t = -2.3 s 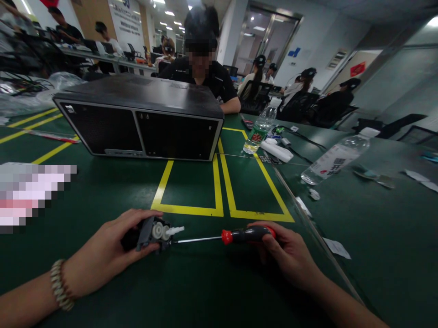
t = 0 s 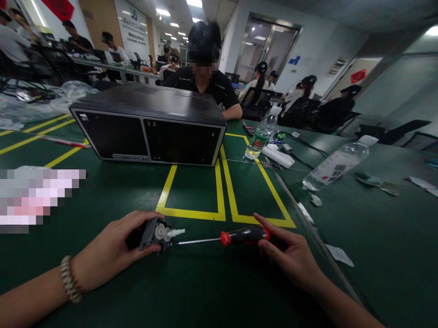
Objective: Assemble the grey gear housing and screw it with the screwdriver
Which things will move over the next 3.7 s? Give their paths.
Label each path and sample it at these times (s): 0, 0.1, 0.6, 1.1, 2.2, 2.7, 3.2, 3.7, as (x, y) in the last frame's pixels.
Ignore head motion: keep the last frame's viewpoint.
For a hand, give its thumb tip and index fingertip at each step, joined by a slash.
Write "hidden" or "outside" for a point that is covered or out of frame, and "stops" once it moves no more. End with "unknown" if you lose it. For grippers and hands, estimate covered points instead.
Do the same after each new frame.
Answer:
red and black screwdriver: (229, 238) (228, 239) (229, 242) (228, 245) (220, 257) (232, 246) stops
right hand: (258, 239)/(250, 213) (259, 242)/(250, 214) (254, 244)/(247, 228) (252, 249)/(250, 213) (246, 276)/(237, 244) (257, 251)/(247, 238) (257, 247)/(248, 228) (260, 245)/(249, 237)

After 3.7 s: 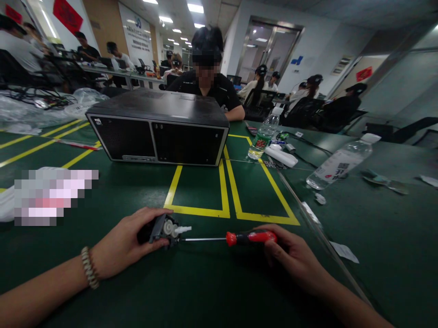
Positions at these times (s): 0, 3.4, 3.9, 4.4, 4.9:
right hand: (264, 239)/(253, 233) (270, 223)/(260, 220) (270, 223)/(260, 220) (270, 224)/(260, 214) (262, 236)/(257, 221)

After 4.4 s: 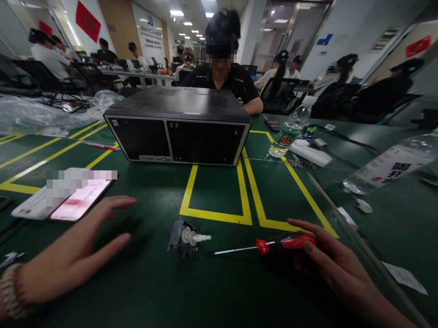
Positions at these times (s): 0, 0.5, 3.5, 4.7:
red and black screwdriver: (266, 247) (264, 248) (265, 258) (263, 259)
grey gear housing with white gears: (185, 239) (186, 240) (187, 248) (184, 246)
left hand: (133, 241)/(141, 203) (172, 245)/(183, 217) (166, 246)/(191, 229) (166, 243)/(192, 229)
right hand: (304, 239)/(288, 224) (294, 253)/(286, 233) (293, 261)/(285, 243) (304, 269)/(291, 247)

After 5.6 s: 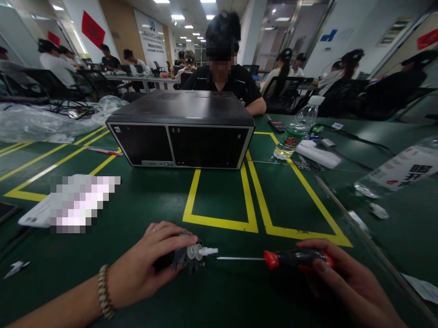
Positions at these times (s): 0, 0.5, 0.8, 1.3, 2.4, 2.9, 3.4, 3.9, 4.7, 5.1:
left hand: (174, 256)/(196, 238) (172, 259)/(190, 226) (172, 256)/(189, 224) (173, 252)/(186, 226) (176, 266)/(192, 238) (175, 271)/(191, 238) (172, 270)/(190, 238) (172, 271)/(190, 238) (172, 276)/(187, 230) (173, 270)/(185, 225)
right hand: (313, 255)/(297, 249) (308, 257)/(295, 248) (306, 258)/(293, 248) (306, 259)/(292, 249) (304, 260)/(293, 249) (304, 262)/(293, 249) (304, 259)/(294, 249) (305, 262)/(293, 249) (304, 262)/(291, 248) (302, 257)/(291, 248)

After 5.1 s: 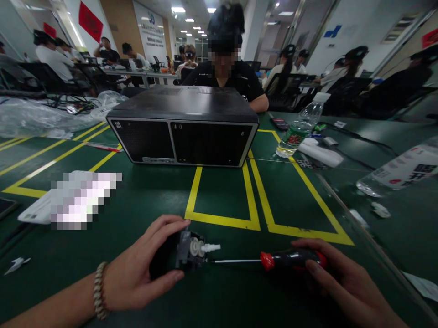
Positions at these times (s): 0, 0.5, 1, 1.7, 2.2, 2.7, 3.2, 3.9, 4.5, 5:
red and black screwdriver: (270, 261) (270, 263) (271, 260) (267, 244) (256, 243) (257, 245) (277, 265) (277, 270) stops
left hand: (176, 267)/(187, 223) (171, 251)/(185, 219) (171, 252)/(190, 225) (163, 258)/(175, 220) unknown
right hand: (305, 255)/(293, 245) (306, 260)/(290, 246) (309, 257)/(288, 243) (301, 266)/(291, 244) (290, 263)/(281, 241) (287, 265)/(278, 240) (316, 274)/(301, 253) (314, 277)/(301, 257) (315, 277)/(304, 253) (320, 285)/(305, 257)

